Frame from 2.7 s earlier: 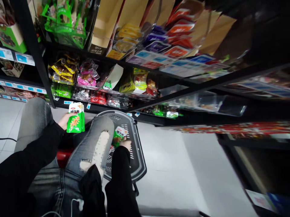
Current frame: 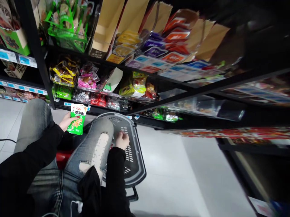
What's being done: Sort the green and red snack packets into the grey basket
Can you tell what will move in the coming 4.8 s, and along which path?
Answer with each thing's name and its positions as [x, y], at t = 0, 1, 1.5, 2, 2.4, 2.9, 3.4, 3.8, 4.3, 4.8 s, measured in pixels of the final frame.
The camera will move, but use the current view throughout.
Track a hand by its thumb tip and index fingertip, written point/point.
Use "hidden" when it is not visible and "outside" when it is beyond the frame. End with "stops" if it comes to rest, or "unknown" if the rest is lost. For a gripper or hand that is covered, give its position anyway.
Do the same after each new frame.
green snack packet: [77, 119] [103, 125] [104, 124] [115, 148] hidden hidden hidden hidden hidden hidden
green snack packet: hidden hidden hidden hidden [80, 120] [80, 118] [101, 123] [103, 121] [130, 142] hidden
right hand: [118, 128]/[116, 128] [103, 119]/[94, 120] [103, 119]/[99, 120] [119, 145]/[120, 145] unknown

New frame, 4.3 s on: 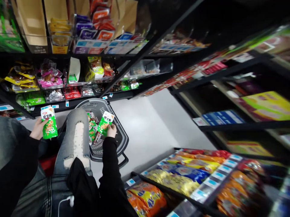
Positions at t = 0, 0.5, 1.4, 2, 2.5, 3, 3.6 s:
stack of green snack packets: [49, 122] [51, 125] [47, 122] [48, 123] [47, 122] [53, 122] [56, 120]
green snack packet: hidden [51, 125] [67, 116] [70, 114] hidden hidden hidden
left hand: [50, 119]/[48, 116] [53, 120]/[49, 117] [46, 119]/[45, 116] [47, 119]/[45, 117] [47, 119]/[45, 116] [53, 121]/[52, 118] [51, 118]/[55, 116]
right hand: [108, 119]/[107, 119] [94, 112]/[91, 112] [63, 113]/[61, 114] [64, 111]/[61, 111] unknown

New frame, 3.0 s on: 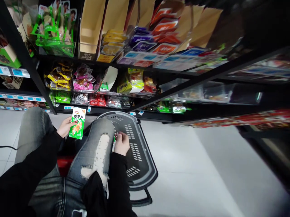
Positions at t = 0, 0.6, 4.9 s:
right hand: [117, 132]/[115, 131] [84, 122]/[85, 123] unknown

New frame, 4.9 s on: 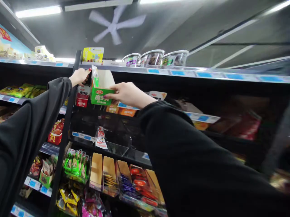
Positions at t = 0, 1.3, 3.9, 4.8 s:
green cardboard display box: [102, 92] [101, 88] [95, 102] [95, 102]
bunch of red snack packets: [84, 89] hidden [87, 90] [92, 82]
left hand: [91, 68]/[88, 78] [89, 96]/[90, 90] [87, 96]/[85, 93] [89, 87]/[89, 83]
right hand: [103, 96]/[106, 97] [105, 87]/[109, 89] unknown

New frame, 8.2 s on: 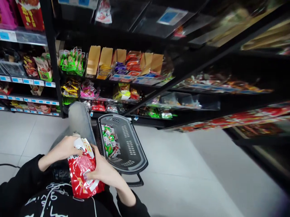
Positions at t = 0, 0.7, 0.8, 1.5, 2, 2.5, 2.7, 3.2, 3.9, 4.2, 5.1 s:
bunch of red snack packets: [85, 171] [83, 141] [83, 136] [93, 113] [90, 116] [89, 112] [89, 112] [86, 111] [86, 112] [86, 110] [90, 109]
red snack packet: hidden [87, 135] [88, 132] [99, 102] [98, 101] [104, 100] [106, 99] [133, 103] [102, 104] [103, 104] hidden
right hand: [85, 179]/[87, 145] [85, 143]/[90, 128] [85, 139]/[90, 125] [95, 106]/[99, 99] [94, 106]/[98, 99] [98, 104]/[100, 102] [102, 104]/[103, 102] [119, 107]/[118, 108] [102, 107]/[99, 105] [101, 108]/[99, 107] [90, 107]/[93, 109]

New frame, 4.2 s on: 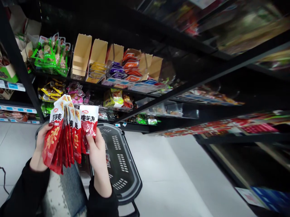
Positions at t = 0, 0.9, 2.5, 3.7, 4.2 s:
red snack packet: hidden hidden hidden [59, 142] [118, 141]
left hand: [54, 126]/[55, 123] [64, 125]/[65, 122] [57, 121]/[64, 116] [61, 120]/[70, 118] [60, 119]/[68, 116]
right hand: [87, 132]/[84, 128] [68, 134]/[73, 137] unknown

